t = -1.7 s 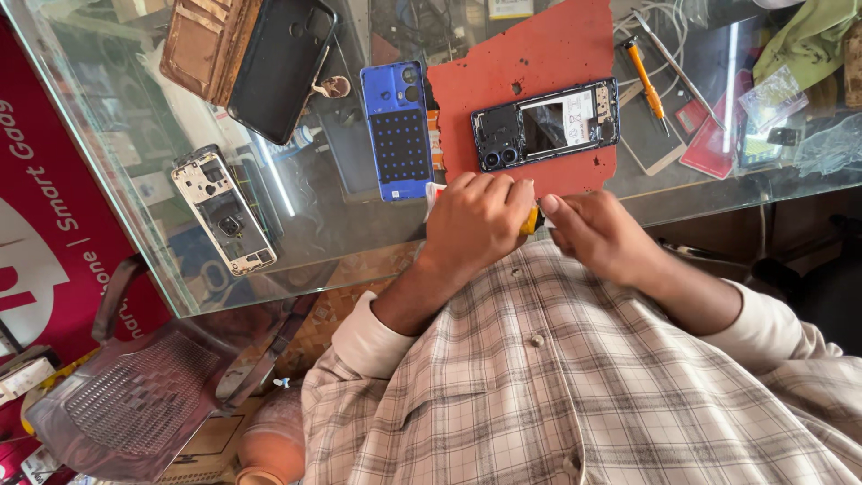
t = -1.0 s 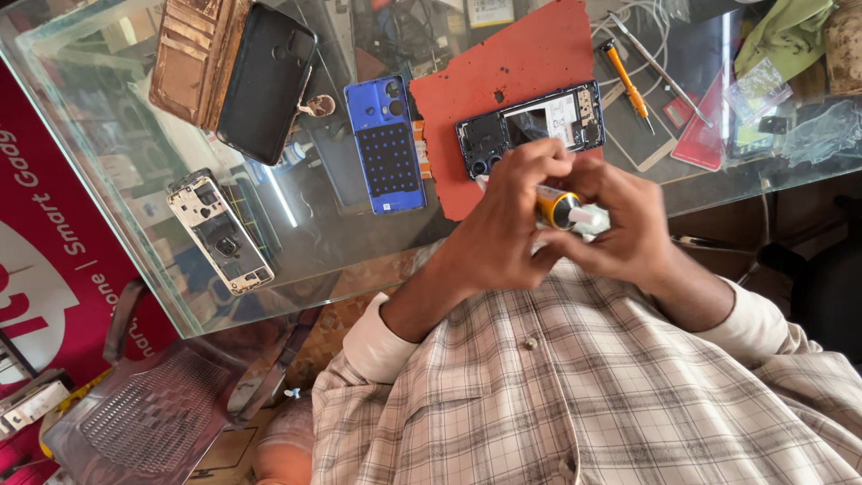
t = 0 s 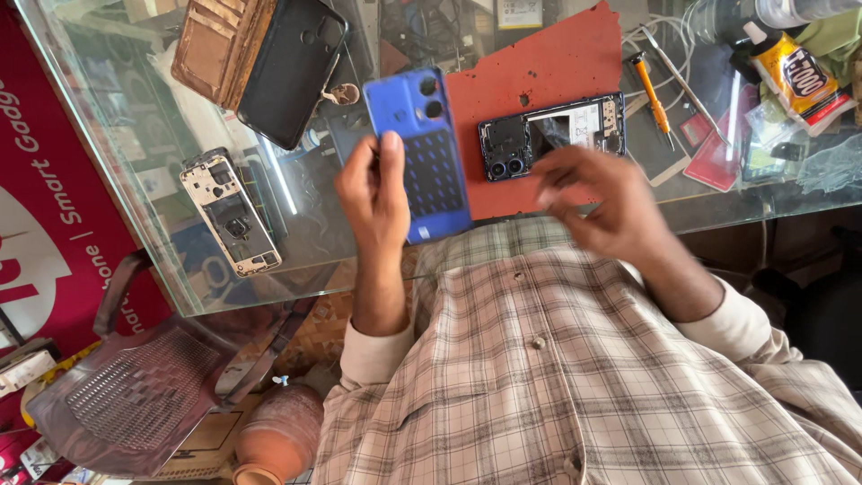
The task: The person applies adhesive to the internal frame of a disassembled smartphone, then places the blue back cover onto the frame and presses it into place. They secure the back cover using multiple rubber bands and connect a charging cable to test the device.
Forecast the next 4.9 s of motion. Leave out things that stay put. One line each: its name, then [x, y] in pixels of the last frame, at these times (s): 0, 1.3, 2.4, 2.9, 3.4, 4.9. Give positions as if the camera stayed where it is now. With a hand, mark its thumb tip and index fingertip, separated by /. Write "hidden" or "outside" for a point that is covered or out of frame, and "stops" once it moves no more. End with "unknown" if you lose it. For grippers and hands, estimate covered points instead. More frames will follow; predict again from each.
blue phone back cover: [416, 154] [545, 144] [545, 142] [546, 138] [540, 149] [554, 152]
left hand: [402, 142]/[404, 163] [499, 190]/[471, 122] [496, 184]/[493, 149] [500, 175]/[496, 136] [507, 163]/[531, 140] [541, 160]/[541, 142]
right hand: [554, 208]/[545, 169] [567, 190]/[547, 159] [565, 179]/[548, 155] [585, 166]/[550, 135] [569, 159]/[553, 148] [593, 177]/[591, 132]

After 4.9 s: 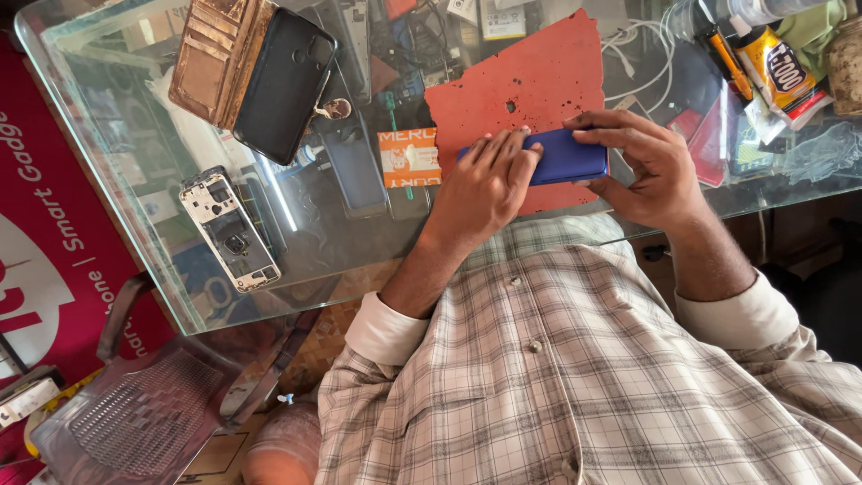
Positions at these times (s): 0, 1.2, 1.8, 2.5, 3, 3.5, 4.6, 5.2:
blue phone back cover: [541, 156] [543, 150] [546, 144] [573, 173] [545, 189] [545, 190] [560, 191] [576, 214]
black smartphone: [541, 158] [543, 152] [546, 146] [573, 176] [545, 191] [545, 191] [560, 192] [576, 216]
left hand: [529, 165]/[529, 146] [536, 159]/[540, 134] [537, 155]/[540, 130] [543, 184]/[557, 153] [541, 206]/[546, 192] [530, 212]/[546, 191] [511, 229]/[541, 192] [538, 231]/[562, 188]
right hand: [581, 179]/[577, 135] [582, 159]/[582, 162] [593, 159]/[589, 153] [601, 181]/[615, 141] [586, 201]/[570, 185] [570, 197]/[564, 183] [582, 206]/[571, 203] [613, 212]/[615, 195]

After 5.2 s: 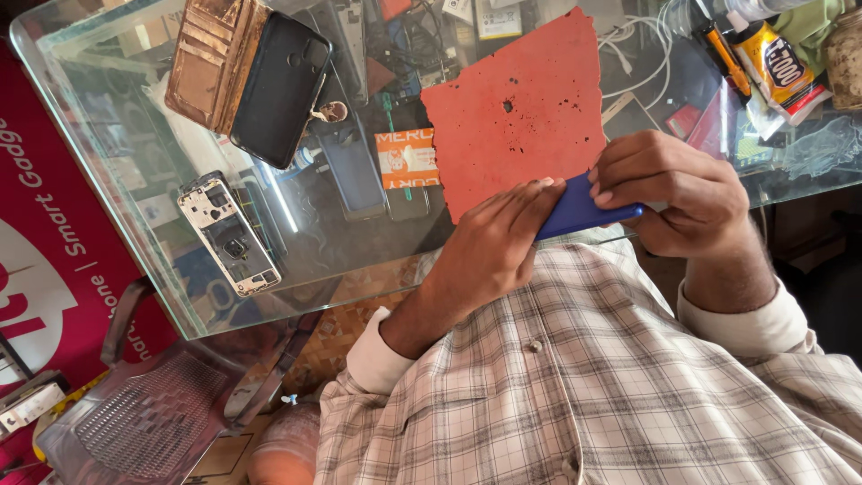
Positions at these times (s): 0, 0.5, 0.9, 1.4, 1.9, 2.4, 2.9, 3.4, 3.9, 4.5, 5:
blue phone back cover: [568, 209] [548, 216] hidden hidden hidden hidden hidden hidden hidden hidden hidden
black smartphone: [568, 210] [548, 217] [515, 161] [515, 126] [525, 105] [528, 106] [519, 117] [498, 139] [448, 194] [461, 194] [489, 190]
bunch of yellow rubber bands: hidden hidden hidden hidden hidden hidden [636, 141] [620, 165] [556, 137] stops
yellow rubber band: hidden hidden hidden hidden hidden hidden hidden hidden [582, 125] [589, 122] [589, 150]
left hand: [532, 227]/[554, 182] [547, 227]/[554, 175] [527, 169]/[538, 158] [522, 109]/[537, 104] [489, 88]/[541, 76] [464, 84]/[540, 77] [455, 87]/[541, 76] [415, 122]/[514, 101] [368, 185]/[466, 149] [392, 181]/[494, 156] [429, 182]/[530, 162]
right hand: [605, 205]/[607, 188] [560, 228]/[559, 219] [640, 262]/[629, 253] [702, 86]/[728, 52] outside outside [654, 142]/[653, 145] [644, 178]/[642, 165] [598, 120]/[592, 108] [615, 128]/[613, 126] [605, 142]/[606, 145]

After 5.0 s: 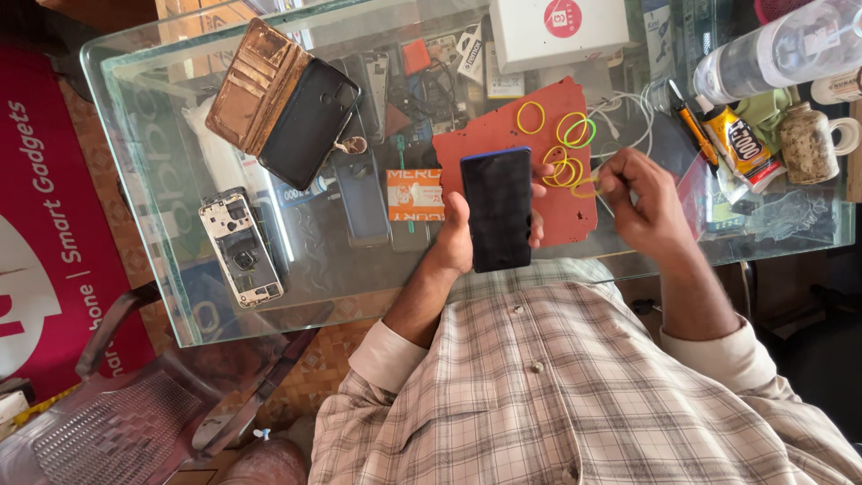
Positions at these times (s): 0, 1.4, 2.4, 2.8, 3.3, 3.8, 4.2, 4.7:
black smartphone: [498, 210] [505, 222] [496, 224] [536, 251] [546, 253] [548, 254] [556, 249] [515, 229]
yellow rubber band: [587, 186] [607, 220] [623, 187] [587, 225] [590, 233] [592, 234] [564, 240] [613, 187]
left hand: [446, 196]/[536, 189] [436, 184]/[545, 215] [430, 198]/[535, 201] [546, 274]/[555, 226] [547, 272]/[549, 238] [556, 269]/[556, 233] [560, 264]/[560, 230] [497, 210]/[521, 213]
right hand: [602, 180]/[603, 183] [674, 251]/[612, 237] [611, 202]/[603, 167] [562, 255]/[570, 227] [560, 271]/[568, 227] [575, 248]/[570, 238] [563, 274]/[569, 230] [678, 170]/[689, 125]

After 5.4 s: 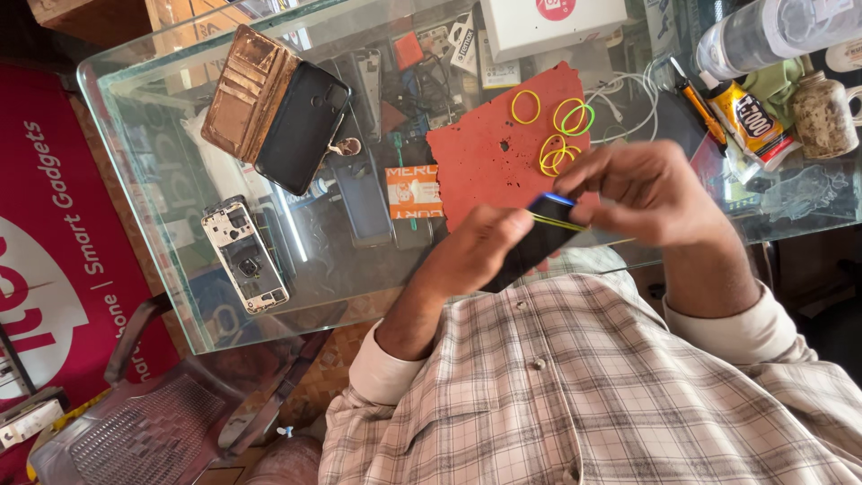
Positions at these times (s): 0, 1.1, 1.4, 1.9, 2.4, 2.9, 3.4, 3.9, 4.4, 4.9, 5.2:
blue phone back cover: hidden hidden hidden [509, 255] [545, 229] [538, 233] hidden hidden hidden hidden hidden
black smartphone: [529, 242] [406, 208] [450, 213] [509, 257] [545, 230] [538, 235] [548, 215] [474, 194] [541, 257] [511, 207] [511, 205]
yellow rubber band: [555, 222] [382, 177] [429, 188] [451, 275] hidden hidden hidden [502, 258] [499, 289] [492, 270] [494, 268]
yellow rubber band: [525, 106] [576, 185] [619, 194] [588, 224] [619, 219] [575, 229] [539, 237] [574, 175] [536, 256] [508, 207] [506, 211]
left hand: [520, 211]/[553, 241] [364, 210]/[428, 183] [442, 229]/[469, 193] [501, 294]/[498, 192] [524, 267]/[531, 255] [503, 252]/[521, 207] [523, 249]/[545, 232] [434, 207]/[512, 204] [514, 253]/[522, 284] [463, 190]/[537, 214] [462, 193]/[537, 212]
right hand: [583, 213]/[567, 186] [723, 176]/[688, 183] [604, 238]/[601, 185] [558, 239]/[554, 228] [584, 222]/[576, 229] [559, 259]/[547, 244] [574, 237]/[598, 217] [648, 158]/[674, 108] [551, 267]/[547, 234] [552, 225]/[560, 211] [545, 226]/[552, 220]

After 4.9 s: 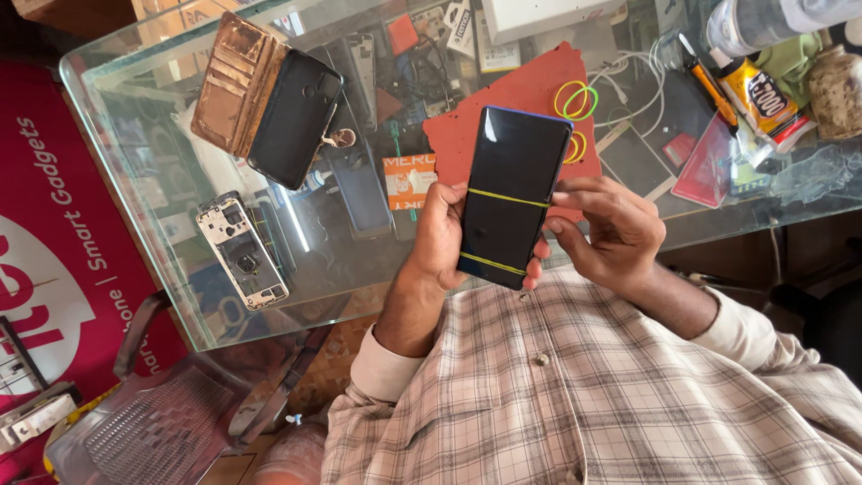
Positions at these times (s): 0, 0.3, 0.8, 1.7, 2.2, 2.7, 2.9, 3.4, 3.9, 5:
blue phone back cover: hidden hidden hidden hidden hidden [531, 272] [538, 272] [548, 263] [517, 257] [550, 242]
black smartphone: [512, 197] [511, 194] [450, 186] [498, 213] [393, 215] [531, 274] [538, 273] [548, 264] [517, 258] [550, 242]
yellow rubber band: [493, 263] [495, 260] [458, 248] [509, 265] [410, 261] hidden hidden hidden [437, 246] hidden
yellow rubber band: [508, 198] [506, 202] [452, 198] [501, 228] [396, 226] hidden hidden hidden hidden hidden
green rubber band: [580, 104] [580, 104] [579, 104] [571, 187] [642, 189] [583, 238] [586, 235] [585, 248] [602, 250] [563, 232]
left hand: [462, 180]/[539, 203] [460, 183]/[538, 201] [401, 182]/[484, 160] [461, 246]/[547, 196] [333, 221]/[431, 207] [532, 309]/[552, 220] [532, 286]/[551, 224] [531, 275]/[544, 234] [532, 268]/[545, 227] [548, 252]/[549, 225]
right hand: [554, 214]/[563, 200] [547, 215]/[554, 210] [588, 127]/[590, 112] [582, 160]/[576, 173] [676, 210]/[638, 203] [562, 274]/[565, 231] [559, 250]/[563, 245] [550, 285]/[565, 261] [571, 296]/[580, 259] [560, 303]/[577, 214]

